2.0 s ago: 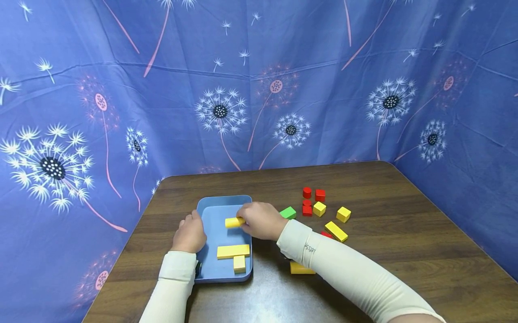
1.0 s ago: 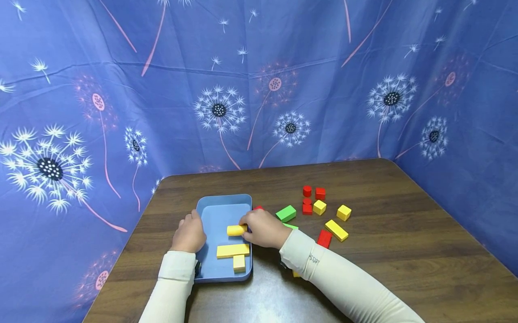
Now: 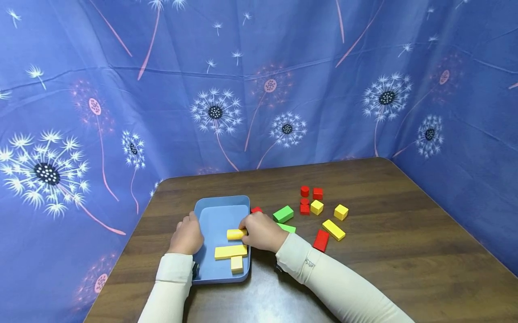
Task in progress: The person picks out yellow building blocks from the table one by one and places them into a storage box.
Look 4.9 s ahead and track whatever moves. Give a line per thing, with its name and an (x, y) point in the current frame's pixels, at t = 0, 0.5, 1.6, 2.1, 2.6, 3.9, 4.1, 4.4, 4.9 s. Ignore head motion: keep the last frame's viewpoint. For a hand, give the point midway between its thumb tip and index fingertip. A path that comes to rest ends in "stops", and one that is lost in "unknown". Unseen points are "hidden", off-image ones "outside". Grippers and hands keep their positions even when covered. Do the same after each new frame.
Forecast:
right hand: (247, 237) (246, 239) (246, 239) (246, 240) (246, 239) (273, 216) (281, 214) (290, 209) (302, 208)

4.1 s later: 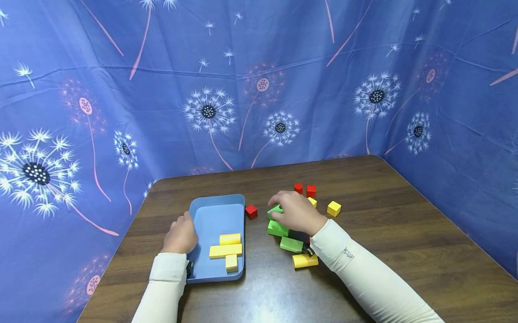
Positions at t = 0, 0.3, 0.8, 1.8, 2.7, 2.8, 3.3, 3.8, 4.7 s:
yellow cube block: (312, 202) hidden hidden hidden hidden hidden (307, 206) (305, 201) (281, 199)
right hand: (274, 211) (283, 206) (296, 205) (312, 209) (316, 209) (315, 208) (315, 205) (312, 201) (286, 201)

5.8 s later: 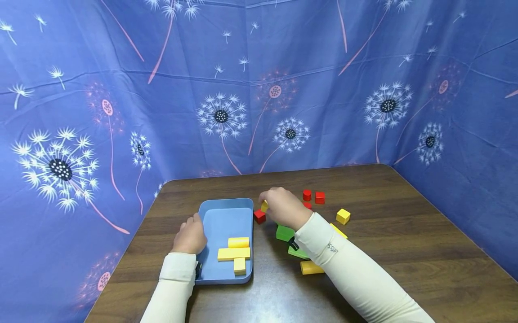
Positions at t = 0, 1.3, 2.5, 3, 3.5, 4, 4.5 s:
yellow cube block: (265, 206) (242, 218) (241, 227) (240, 230) stops
right hand: (269, 208) (244, 219) (242, 228) stops

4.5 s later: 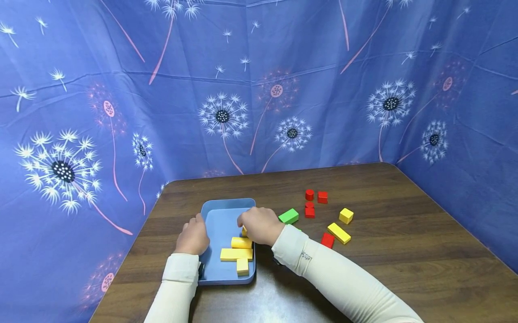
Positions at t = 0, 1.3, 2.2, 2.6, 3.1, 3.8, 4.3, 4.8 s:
right hand: (246, 230) (273, 227) (294, 223) (303, 224) (312, 223) (326, 219) (336, 216) (339, 218)

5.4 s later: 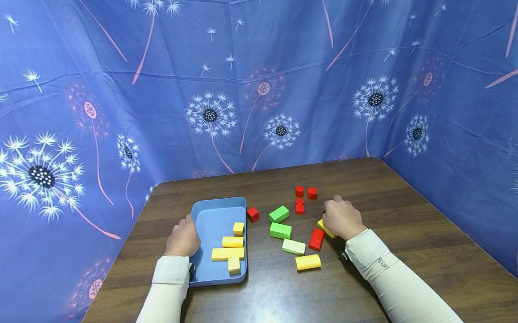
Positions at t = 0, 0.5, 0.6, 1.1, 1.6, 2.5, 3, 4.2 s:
yellow cube block: hidden (324, 210) (322, 208) (314, 206) (302, 206) (268, 214) (249, 221) (224, 245)
right hand: (332, 216) (329, 211) (328, 210) (319, 208) (305, 208) (271, 215) (252, 221) (230, 248)

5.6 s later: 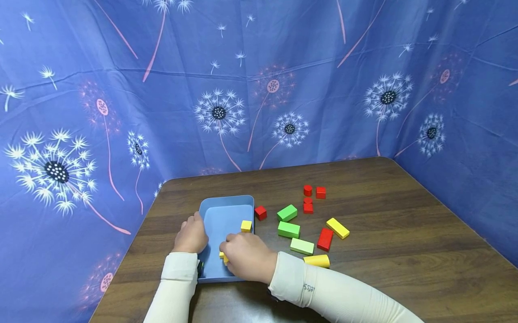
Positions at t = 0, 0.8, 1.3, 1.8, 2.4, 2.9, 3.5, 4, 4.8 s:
right hand: (231, 260) (233, 263) (233, 265) (234, 265) (238, 265) (238, 264) (240, 263) (247, 261) (265, 252)

